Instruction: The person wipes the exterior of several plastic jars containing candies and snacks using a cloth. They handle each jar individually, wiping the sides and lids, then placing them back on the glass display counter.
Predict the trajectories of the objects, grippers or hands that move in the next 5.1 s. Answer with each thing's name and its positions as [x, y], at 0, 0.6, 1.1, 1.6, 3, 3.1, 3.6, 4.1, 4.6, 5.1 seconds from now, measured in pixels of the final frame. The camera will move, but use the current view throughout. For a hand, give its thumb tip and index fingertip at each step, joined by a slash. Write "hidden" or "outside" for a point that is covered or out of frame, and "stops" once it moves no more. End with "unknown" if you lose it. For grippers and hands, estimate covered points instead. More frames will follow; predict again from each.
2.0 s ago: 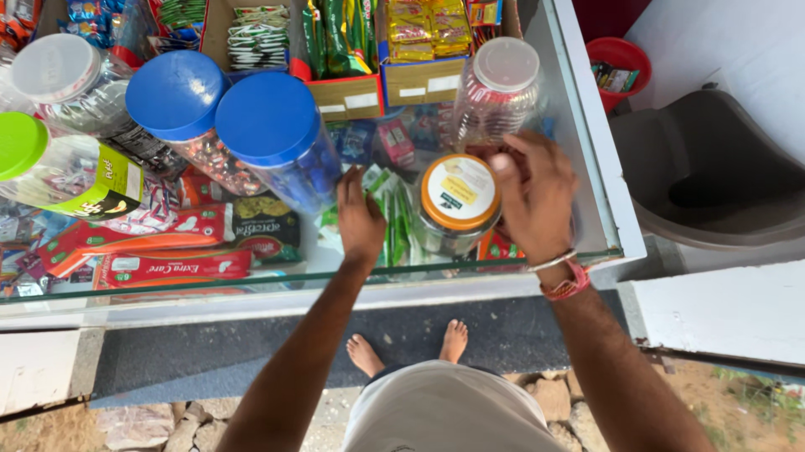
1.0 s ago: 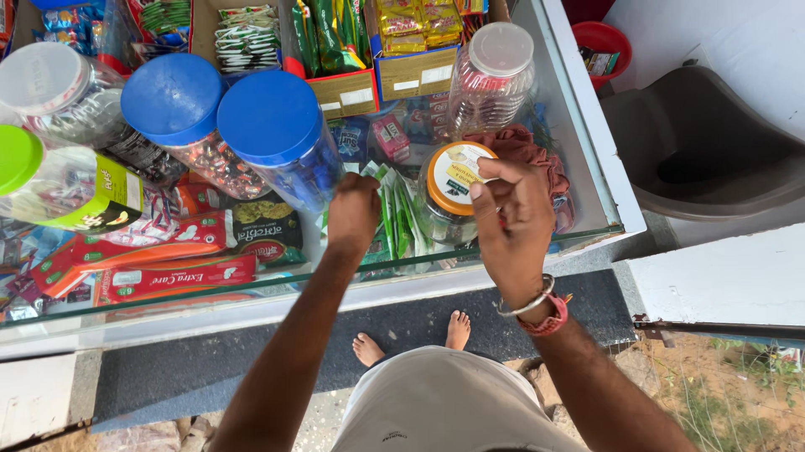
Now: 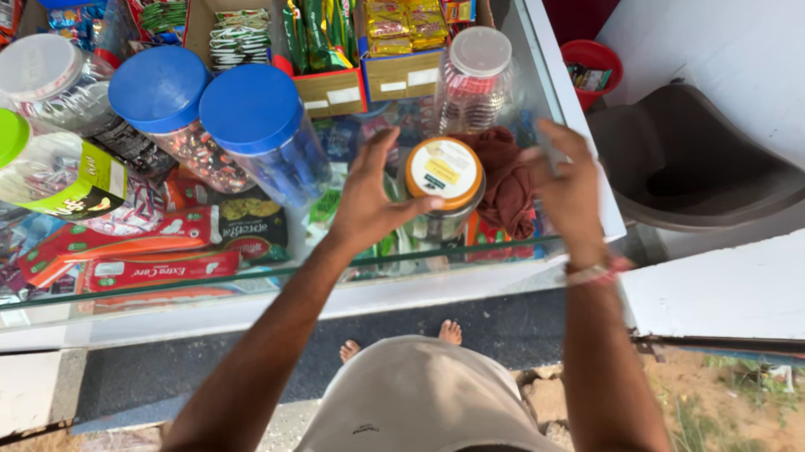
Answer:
clear jar with orange lid: [443, 188] [415, 175] [418, 179] [417, 174] [437, 173] [436, 163] [444, 146] [479, 149] [472, 150] [480, 157]
reddish-brown cloth: [506, 182] [447, 129] [446, 125] [419, 133] [465, 203] [461, 202] [476, 169] [515, 159] [506, 169] [522, 166]
left hand: [437, 205]/[389, 131] [436, 202]/[405, 141] [433, 198]/[399, 140] [442, 197]/[394, 136] [432, 197]/[412, 139] [441, 181]/[411, 130] [438, 171]/[427, 108] [463, 187]/[456, 110] [468, 188]/[439, 104] [476, 201]/[422, 125]
right hand: [538, 156]/[549, 128] [443, 194]/[437, 162] [425, 175]/[420, 152] [404, 120]/[409, 102] [458, 160]/[460, 144] [459, 175]/[464, 150] [459, 125]/[462, 110] [491, 123]/[484, 107] [493, 166]/[490, 152] [517, 153]/[503, 142]

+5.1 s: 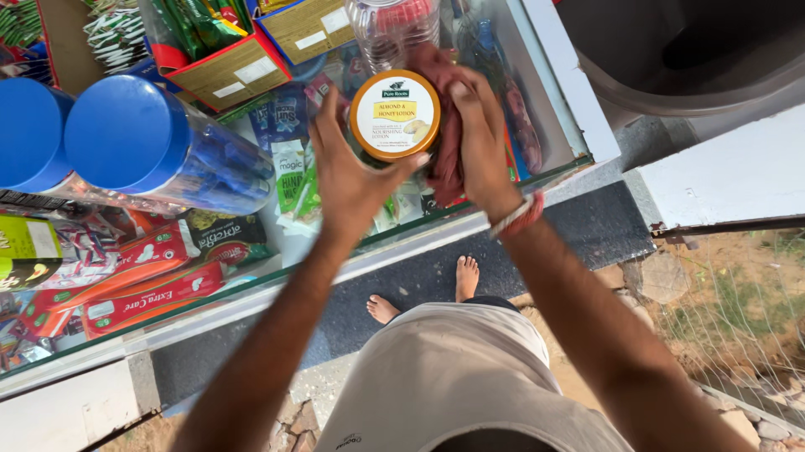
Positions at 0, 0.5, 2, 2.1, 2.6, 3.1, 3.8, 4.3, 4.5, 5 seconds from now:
clear jar with orange lid: [395, 123] [410, 134] [414, 99] [416, 93] [436, 113] [426, 141] [179, 161] [70, 153] [74, 136] [189, 80]
reddish-brown cloth: [447, 126] [460, 108] [474, 157] [493, 119] [495, 138] [450, 193] [314, 189] [338, 134] [337, 90] [329, 127]
left hand: [428, 161]/[331, 87] [424, 177]/[371, 72] [393, 102]/[332, 61] [398, 108]/[336, 64] [398, 113]/[342, 56] [424, 165]/[356, 60] [213, 138]/[85, 101] [179, 155]/outside [176, 149]/outside [248, 81]/[132, 36]
right hand: [461, 88]/[443, 76] [446, 61]/[423, 58] [503, 82]/[439, 83] [532, 64]/[453, 59] [520, 68]/[451, 60] [443, 100]/[394, 85] [311, 237]/[280, 211] [286, 168]/[269, 137] [300, 136]/[298, 104] [286, 133]/[269, 102]

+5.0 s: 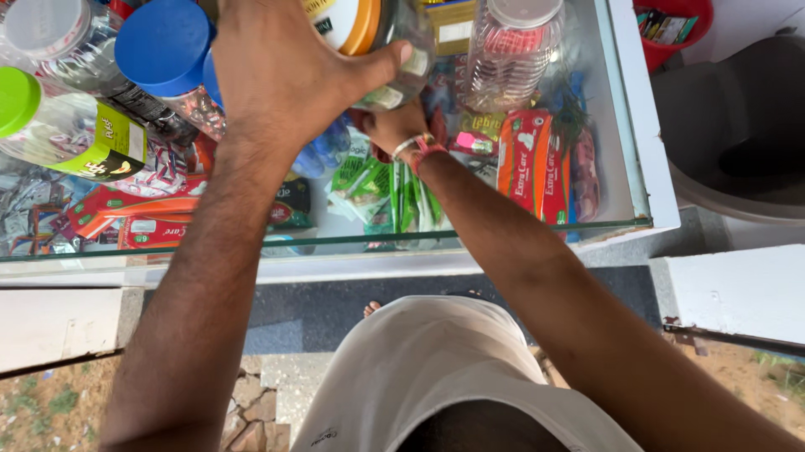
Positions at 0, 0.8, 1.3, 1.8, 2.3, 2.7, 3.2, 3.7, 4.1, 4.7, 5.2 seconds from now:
clear jar with orange lid: [374, 40] [383, 83] [359, 73] stops
reddish-brown cloth: [409, 126] [478, 136] [572, 107] [531, 13] [556, 20] [592, 49] [576, 131] [570, 103] [625, 59] [614, 30] [629, 9]
ribbed clear jar with translucent lid: [516, 48] [516, 48] [507, 26] [482, 59] [499, 40] [529, 60] [584, 41] [579, 36] [591, 56] [585, 37] [591, 28]
left hand: [389, 59]/outside [397, 99]/[360, 5] [526, 25]/outside [492, 70]/[478, 13] [527, 54]/outside [535, 81]/[519, 2] [563, 72]/outside [596, 55]/outside [591, 102]/outside [603, 73]/outside [602, 44]/outside
right hand: [369, 120]/[364, 89] [471, 166]/[461, 141] [574, 119]/[586, 76] [479, 81]/[465, 28] [567, 16]/outside outside [598, 66]/[562, 55] [603, 65]/[587, 42] outside outside outside

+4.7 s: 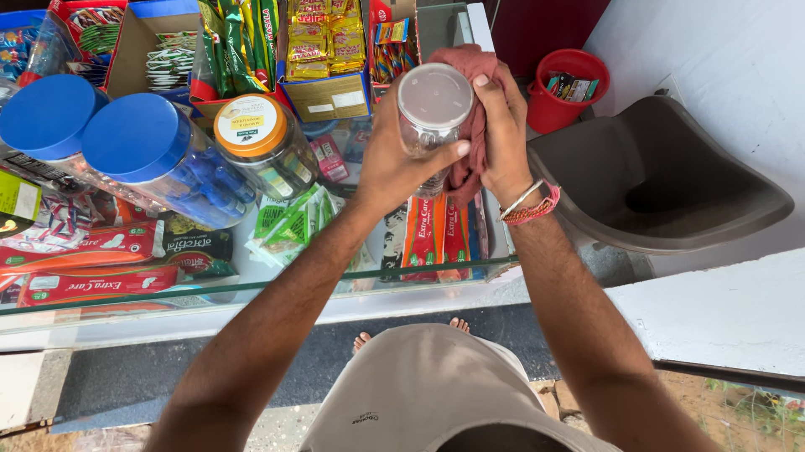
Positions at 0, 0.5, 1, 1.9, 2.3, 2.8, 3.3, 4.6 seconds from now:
reddish-brown cloth: [470, 113] [478, 98] [459, 175] [360, 214] [383, 197] [365, 157] [431, 139] [489, 155]
ribbed clear jar with translucent lid: [433, 123] [430, 117] [421, 117] [332, 62] [290, 61] [278, 51] [332, 86] [343, 111]
red KitKat cardboard box: [394, 44] [394, 44] [394, 44] [394, 44] [394, 44] [394, 44] [411, 50] [435, 40]
left hand: [465, 147]/[412, 75] [453, 127]/[428, 60] [441, 124]/[412, 63] [348, 32]/[298, 0] [297, 26]/[240, 2] [292, 32]/outside [365, 78]/[309, 40] [368, 143]/[309, 106]
right hand: [483, 83]/[464, 71] [493, 60]/[466, 46] [439, 137]/[462, 104] [331, 252]/[320, 224] [368, 225]/[359, 200] [344, 171]/[340, 155] [401, 159]/[404, 139] [448, 182]/[447, 151]

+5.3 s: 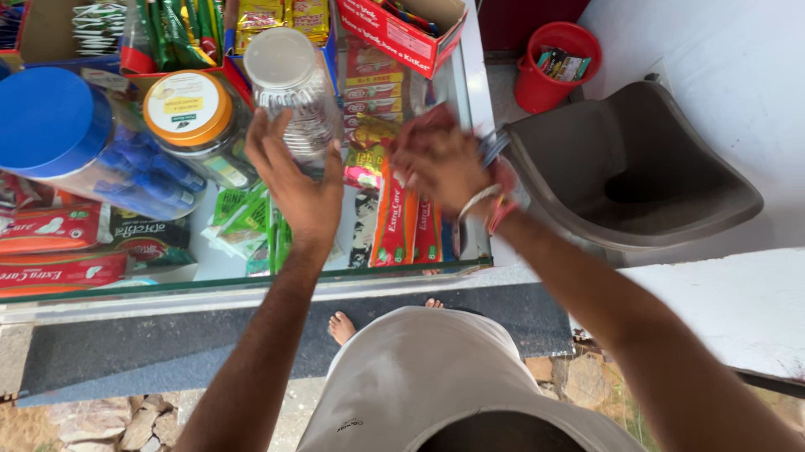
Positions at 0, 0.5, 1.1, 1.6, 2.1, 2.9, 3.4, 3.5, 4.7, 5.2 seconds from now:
clear jar with orange lid: [201, 126] [201, 126] [201, 126] [201, 126] [201, 126] [201, 126] [201, 126] [201, 126] [218, 125] [263, 135]
reddish-brown cloth: [440, 141] [475, 161] [419, 204] [441, 98] [481, 79] [481, 79] [440, 88] [434, 82] [377, 72] [377, 72]
ribbed clear jar with translucent lid: [292, 93] [292, 93] [292, 93] [292, 93] [292, 93] [330, 93] [346, 93] [348, 94] [434, 99] [438, 102]
red KitKat cardboard box: [402, 28] [402, 28] [402, 28] [402, 28] [402, 28] [402, 28] [402, 28] outside stops
left hand: [333, 145]/[287, 110] [346, 144]/[311, 115] [317, 161]/[289, 140] [312, 160]/[280, 137] [265, 79]/[219, 28] [295, 104]/[246, 27] [362, 98]/[327, 35] [361, 101]/[328, 36] [245, 115]/[202, 60] [299, 136]/[257, 43]
right hand: [409, 181]/[396, 158] [457, 205]/[444, 179] [415, 277]/[385, 231] [445, 142]/[417, 109] [359, 118]/[353, 31] [327, 98]/[331, 33] [436, 113]/[436, 98] [429, 107]/[429, 90] [439, 90]/[432, 29] [435, 91]/[437, 32]

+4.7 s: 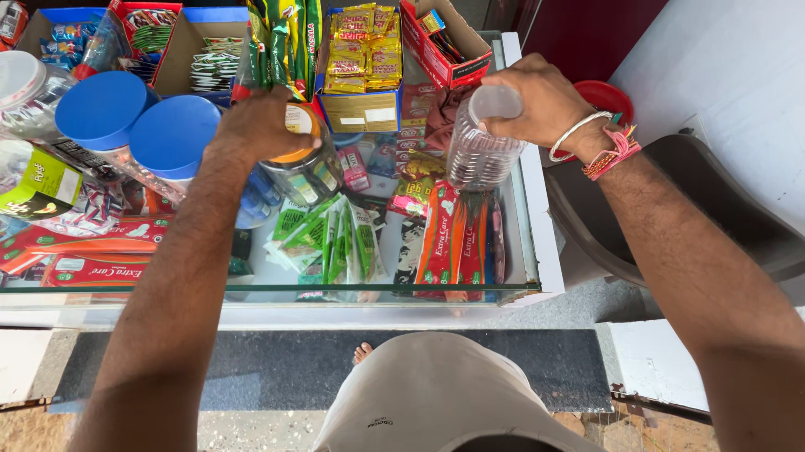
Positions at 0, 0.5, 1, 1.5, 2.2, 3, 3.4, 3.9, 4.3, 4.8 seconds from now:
clear jar with orange lid: [299, 153] [338, 164] [393, 163] [386, 185] [406, 161] [338, 152] stops
blue-lidded jar of blue packets: [195, 153] [195, 153] [195, 153] [213, 165] [339, 138] [307, 140] stops
blue-lidded jar of red and black candies: [116, 131] [116, 131] [116, 131] [116, 131] [116, 131] [116, 131] [118, 158] [145, 157] [200, 150] [200, 144]
green-lidded jar with green label: [38, 182] [38, 182] [38, 182] [38, 182] [38, 182] [38, 182] [41, 183] [85, 189] [159, 131] [163, 123]
left hand: [317, 146]/[286, 100] [362, 165]/[335, 88] [402, 154]/[369, 74] [238, 188]/[190, 95] [362, 157]/[348, 54] [157, 150]/[95, 116] [12, 159]/outside [63, 166]/outside [143, 100]/[54, 77] [145, 103]/[76, 66]
right hand: [489, 130]/[485, 81] [486, 131]/[490, 83] [413, 142]/[403, 87] [315, 165]/[301, 112] [394, 163]/[394, 110] [337, 132]/[298, 54] [153, 170]/[116, 92] [146, 175]/[117, 94] [206, 166]/[183, 82] [204, 159]/[182, 77]

